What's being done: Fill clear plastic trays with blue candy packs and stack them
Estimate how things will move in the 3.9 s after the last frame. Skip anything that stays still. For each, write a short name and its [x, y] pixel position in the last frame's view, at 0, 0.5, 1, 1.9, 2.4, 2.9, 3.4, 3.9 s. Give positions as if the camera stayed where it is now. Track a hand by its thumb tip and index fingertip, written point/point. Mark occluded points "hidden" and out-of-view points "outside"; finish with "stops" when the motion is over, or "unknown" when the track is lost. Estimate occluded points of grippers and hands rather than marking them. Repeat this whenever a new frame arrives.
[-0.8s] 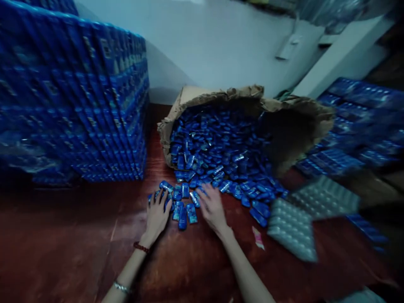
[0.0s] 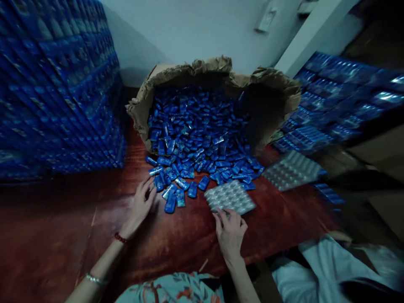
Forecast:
clear plastic tray: hidden hidden [216, 199] [149, 227] [142, 231] [159, 234] [162, 234] [163, 233]
blue candy pack: hidden hidden hidden hidden [178, 198] [183, 201] [185, 208] [177, 210]
left hand: [155, 188]/[155, 178] [185, 211]/[190, 205] [179, 206]/[186, 199] [140, 226]/[134, 211] [134, 239]/[140, 230] [159, 259]/[164, 231] [167, 258]/[169, 230] [169, 257]/[170, 229]
right hand: [216, 214]/[216, 209] [219, 214]/[217, 219] [224, 222]/[219, 224] [193, 198]/[190, 192] [185, 198]/[179, 191] [177, 208]/[179, 192] [187, 206]/[190, 199] [183, 215]/[179, 207]

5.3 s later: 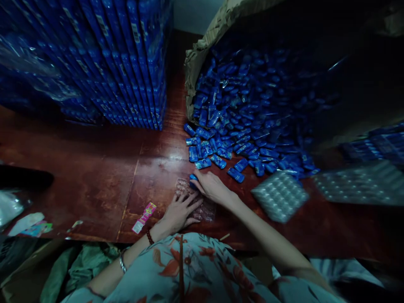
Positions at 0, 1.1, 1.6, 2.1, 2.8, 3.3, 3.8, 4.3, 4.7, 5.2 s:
clear plastic tray: [196, 200] [200, 188] stops
blue candy pack: [193, 178] hidden [196, 169] stops
blue candy pack: hidden hidden [213, 158] [188, 187] [193, 179] [196, 174] stops
blue candy pack: hidden hidden [257, 189] [248, 186] [228, 181] [210, 177] stops
blue candy pack: hidden hidden hidden [188, 154] [188, 154] [186, 151] [169, 169] [186, 183] [188, 182] [189, 180]
blue candy pack: hidden hidden [223, 173] [223, 173] [223, 173] [221, 172] [225, 189] [204, 185] [200, 182] [200, 180]
left hand: [199, 221]/[203, 201] [209, 162]/[209, 163] [205, 160]/[211, 156] [179, 186]/[177, 181] [192, 183]/[199, 180] [188, 157]/[185, 147] [169, 174]/[172, 166] [185, 189]/[189, 185] [185, 189]/[191, 184] [191, 181]/[194, 177]
right hand: [192, 181]/[194, 179] [218, 166]/[221, 159] [256, 195]/[251, 183] [238, 186]/[239, 179] [208, 185]/[199, 179] [227, 174]/[227, 167] [230, 194]/[228, 184] [211, 191]/[204, 185] [208, 189]/[200, 183] [204, 183]/[200, 175]

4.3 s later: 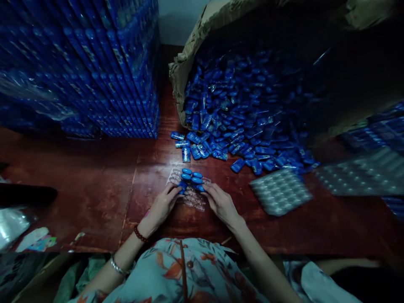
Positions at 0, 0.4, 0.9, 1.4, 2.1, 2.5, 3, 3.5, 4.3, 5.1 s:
blue candy pack: [186, 155] [186, 155] [186, 155] [183, 151] [182, 190] stops
blue candy pack: [196, 152] [196, 152] [196, 152] [194, 154] [196, 192] [195, 190] stops
blue candy pack: hidden [182, 144] [182, 144] [182, 144] [182, 144] [182, 144] [171, 152] [160, 160] [184, 197] [183, 192]
blue candy pack: hidden hidden hidden hidden [206, 159] [206, 159] [203, 159] [212, 199] [193, 198] [194, 193]
left hand: [180, 194]/[185, 189] [181, 193]/[187, 188] [186, 185]/[189, 181] [185, 155]/[184, 145] [175, 192]/[182, 187] [181, 194]/[189, 194] [185, 149]/[188, 144] [162, 165]/[163, 159] [178, 201]/[187, 195] [176, 180]/[183, 176]
right hand: [205, 193]/[199, 188] [204, 192]/[196, 187] [199, 186]/[195, 178] [195, 158]/[198, 151] [205, 196]/[199, 190] [195, 192]/[187, 190] [207, 161]/[205, 155] [218, 200]/[216, 194] [203, 200]/[193, 199] [205, 186]/[200, 178]

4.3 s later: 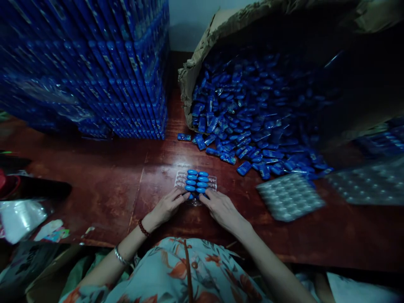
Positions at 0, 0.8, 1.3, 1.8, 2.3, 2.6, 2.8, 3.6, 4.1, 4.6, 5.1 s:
blue candy pack: [198, 198] [200, 188] stops
blue candy pack: hidden hidden [197, 147] [163, 177] [183, 199] [184, 197] [182, 195] [182, 199] [188, 195] [189, 193] [189, 191]
blue candy pack: hidden hidden hidden [202, 201] [198, 200] [201, 199] [199, 197] [200, 195] [199, 196] [197, 194] [198, 192]
left hand: [183, 201]/[192, 196] [182, 180]/[188, 176] [199, 146]/[197, 138] [159, 178]/[158, 176] [179, 203]/[184, 195] [181, 197]/[182, 195] [180, 197]/[181, 194] [180, 201]/[181, 196] [179, 202]/[189, 196] [183, 197]/[191, 194] [186, 191]/[194, 190]
right hand: [208, 201]/[198, 200] [211, 187]/[206, 179] [222, 165]/[215, 157] [213, 209]/[206, 201] [207, 206]/[195, 199] [204, 203]/[198, 196] [203, 203]/[197, 194] [205, 199]/[204, 193] [209, 199]/[205, 194] [208, 202]/[198, 193] [209, 190]/[202, 186]

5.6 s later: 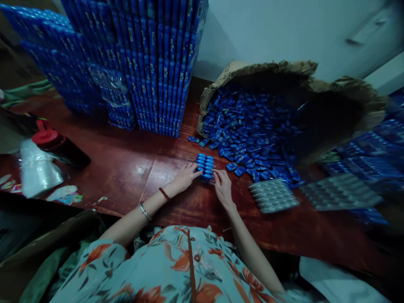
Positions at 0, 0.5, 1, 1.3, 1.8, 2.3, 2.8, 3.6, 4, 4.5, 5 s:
blue candy pack: [193, 139] [193, 139] [198, 143] [190, 148] [195, 155] hidden hidden [200, 151] stops
blue candy pack: [232, 167] [232, 167] [230, 166] [226, 165] [220, 162] [218, 162] [220, 161] stops
blue candy pack: hidden hidden hidden [209, 139] [209, 139] [209, 139] [209, 139] [207, 141] [197, 141] [185, 153] [193, 155]
blue candy pack: hidden hidden hidden hidden hidden hidden hidden [224, 146] [228, 163] [230, 181] [225, 175]
left hand: [196, 175]/[203, 173] [188, 144]/[191, 143] [196, 143]/[198, 142] [191, 147]/[190, 146] [192, 154]/[194, 156] [193, 154]/[196, 157] [194, 154]/[197, 158] [209, 140]/[206, 139] [195, 145]/[197, 138] [185, 153]/[182, 150] [192, 157]/[195, 155]
right hand: [215, 173]/[210, 171] [240, 169]/[236, 164] [232, 170]/[228, 163] [230, 162]/[228, 158] [226, 165]/[222, 158] [226, 167]/[217, 158] [227, 167]/[217, 159] [223, 147]/[225, 146] [225, 161]/[224, 164] [233, 181]/[230, 178] [229, 176]/[229, 175]

